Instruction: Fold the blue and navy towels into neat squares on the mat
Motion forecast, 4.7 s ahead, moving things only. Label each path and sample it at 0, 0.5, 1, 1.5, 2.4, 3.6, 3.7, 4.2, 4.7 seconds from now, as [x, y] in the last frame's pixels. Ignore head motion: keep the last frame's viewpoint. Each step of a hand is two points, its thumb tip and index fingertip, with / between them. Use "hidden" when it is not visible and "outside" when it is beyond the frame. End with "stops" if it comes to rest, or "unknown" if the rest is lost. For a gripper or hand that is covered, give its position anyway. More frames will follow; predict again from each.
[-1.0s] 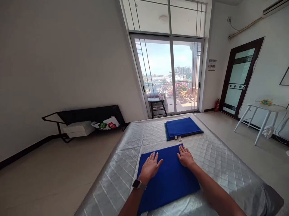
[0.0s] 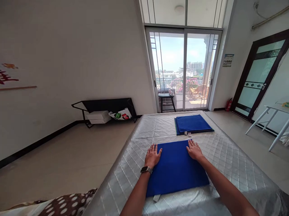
left hand: [161, 149]/[156, 144] [161, 149]/[156, 144] [161, 148]/[156, 144] [181, 146]/[177, 140] [160, 152]/[153, 148] [160, 168]/[154, 160] [162, 167]/[155, 159] [192, 168]/[188, 159] [158, 178]/[150, 169]
right hand: [186, 146]/[188, 140] [186, 144]/[188, 139] [186, 145]/[188, 138] [186, 145]/[187, 139] [189, 151]/[190, 143] [191, 163]/[191, 153] [192, 168]/[192, 158] [194, 170]/[192, 160] [193, 170]/[192, 160]

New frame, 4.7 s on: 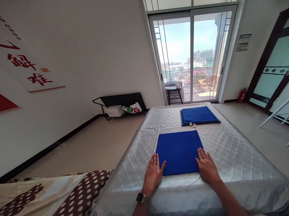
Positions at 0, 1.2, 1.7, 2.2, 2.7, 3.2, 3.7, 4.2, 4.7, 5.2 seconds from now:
left hand: [164, 163]/[157, 155] [157, 172]/[161, 164] unknown
right hand: [196, 159]/[196, 150] [196, 162]/[197, 152] [194, 159]/[195, 150] [194, 151]/[195, 143] [195, 151]/[195, 143] [194, 148]/[195, 141] [191, 136]/[191, 131] stops

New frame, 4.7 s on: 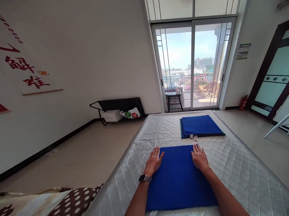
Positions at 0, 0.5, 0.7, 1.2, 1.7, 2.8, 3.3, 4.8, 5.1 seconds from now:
left hand: [163, 153]/[159, 148] [162, 154]/[159, 148] [162, 154]/[159, 148] [173, 153]/[171, 147] [171, 161]/[170, 153] [162, 158]/[157, 151] [190, 168]/[187, 157] [201, 186]/[197, 170] [181, 186]/[178, 171]
right hand: [192, 152]/[193, 145] [193, 152]/[194, 145] [193, 152]/[194, 145] [192, 152]/[193, 145] [192, 152]/[193, 144] [195, 164]/[196, 154] [195, 163]/[195, 154] [200, 183]/[197, 169] [198, 182]/[198, 169]

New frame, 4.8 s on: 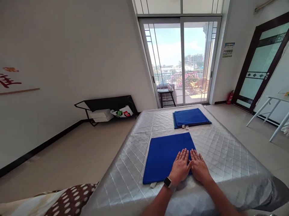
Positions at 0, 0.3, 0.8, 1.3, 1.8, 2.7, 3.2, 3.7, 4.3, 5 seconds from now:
left hand: [190, 162]/[187, 151] [175, 164]/[172, 154] [150, 172]/[152, 161] [190, 157]/[188, 148] [157, 158]/[152, 151] [162, 157]/[159, 149] [181, 144]/[178, 139] [155, 146]/[150, 142] [158, 148]/[157, 142] [184, 141]/[183, 136]
right hand: [190, 161]/[188, 151] [188, 160]/[189, 151] [189, 160]/[189, 151] [189, 161]/[188, 152] [189, 161]/[189, 152] [184, 142]/[186, 137] [184, 143]/[186, 137] [185, 142]/[186, 137] [183, 138]/[184, 133] [183, 139]/[183, 134]

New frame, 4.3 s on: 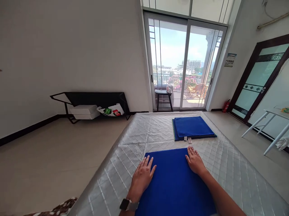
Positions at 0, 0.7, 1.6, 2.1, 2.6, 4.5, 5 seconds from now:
left hand: [154, 166]/[153, 157] [188, 158]/[186, 151] [152, 160]/[147, 152] [148, 163]/[147, 163] outside unknown
right hand: [186, 155]/[187, 147] [186, 156]/[185, 148] [187, 155]/[187, 147] [196, 166]/[191, 161] outside unknown

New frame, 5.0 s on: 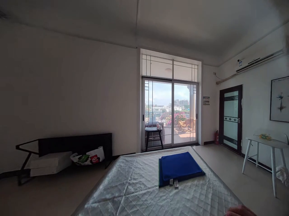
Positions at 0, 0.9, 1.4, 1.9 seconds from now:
folded blue towel: hidden [179, 145] [179, 163] [180, 166]

